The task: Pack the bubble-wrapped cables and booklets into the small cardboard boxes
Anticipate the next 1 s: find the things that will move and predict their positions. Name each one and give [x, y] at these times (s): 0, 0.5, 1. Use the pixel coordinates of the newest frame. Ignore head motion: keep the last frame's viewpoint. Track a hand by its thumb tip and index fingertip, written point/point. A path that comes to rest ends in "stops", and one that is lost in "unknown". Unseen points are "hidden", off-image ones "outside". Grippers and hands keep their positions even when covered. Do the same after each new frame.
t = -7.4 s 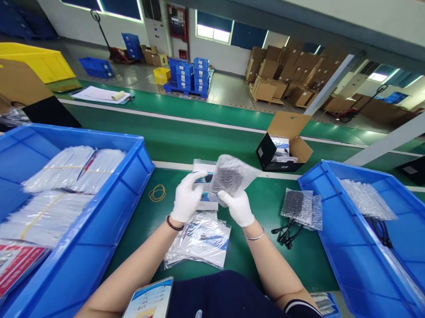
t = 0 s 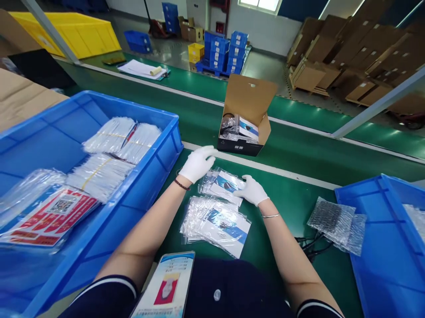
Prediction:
bubble-wrapped black cable: [330, 219] [330, 219] [306, 198]
blue and white bagged booklet: [224, 185] [238, 174] [260, 200]
left hand: [213, 160]/[218, 155] [233, 174]/[234, 173] [261, 186]/[259, 196]
right hand: [232, 194]/[240, 179] [291, 210]/[289, 196] [316, 204]/[307, 195]

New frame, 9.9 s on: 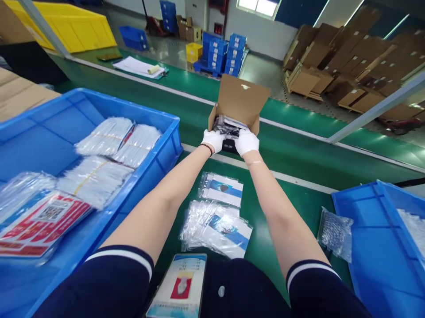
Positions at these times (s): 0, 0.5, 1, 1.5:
bubble-wrapped black cable: [230, 133] [253, 138] stops
bubble-wrapped black cable: [335, 234] [335, 234] [335, 227] [289, 197]
blue and white bagged booklet: [223, 189] [232, 185] [238, 178] hidden
left hand: [220, 146]/[225, 138] [235, 191]/[235, 191] [239, 182]/[242, 180] unknown
right hand: [234, 143]/[238, 138] [244, 190]/[245, 190] [324, 238]/[331, 228] [287, 207]/[279, 199]

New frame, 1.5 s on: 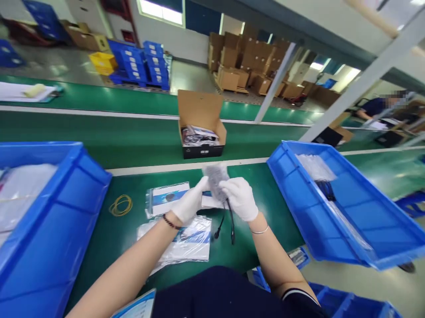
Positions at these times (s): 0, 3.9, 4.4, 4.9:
bubble-wrapped black cable: [216, 179] [228, 166] [229, 167] [226, 171]
right hand: [227, 187]/[221, 184] [219, 173]/[216, 169] [221, 171]/[218, 168] [223, 172]/[217, 173]

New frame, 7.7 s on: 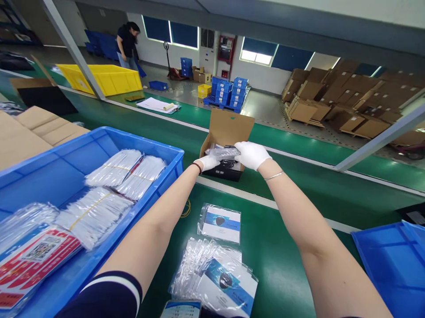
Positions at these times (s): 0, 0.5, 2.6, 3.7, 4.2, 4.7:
bubble-wrapped black cable: [224, 154] [240, 163] [261, 176] [265, 178] [277, 182] [290, 181]
small black cardboard box with brown lid: [224, 154] hidden [266, 171] [306, 174] [306, 173] [313, 176]
right hand: [236, 156]/[236, 150] [245, 166]/[244, 157] [272, 177]/[264, 173] [270, 187]/[268, 171] [291, 192]/[291, 181] [310, 190]/[309, 185]

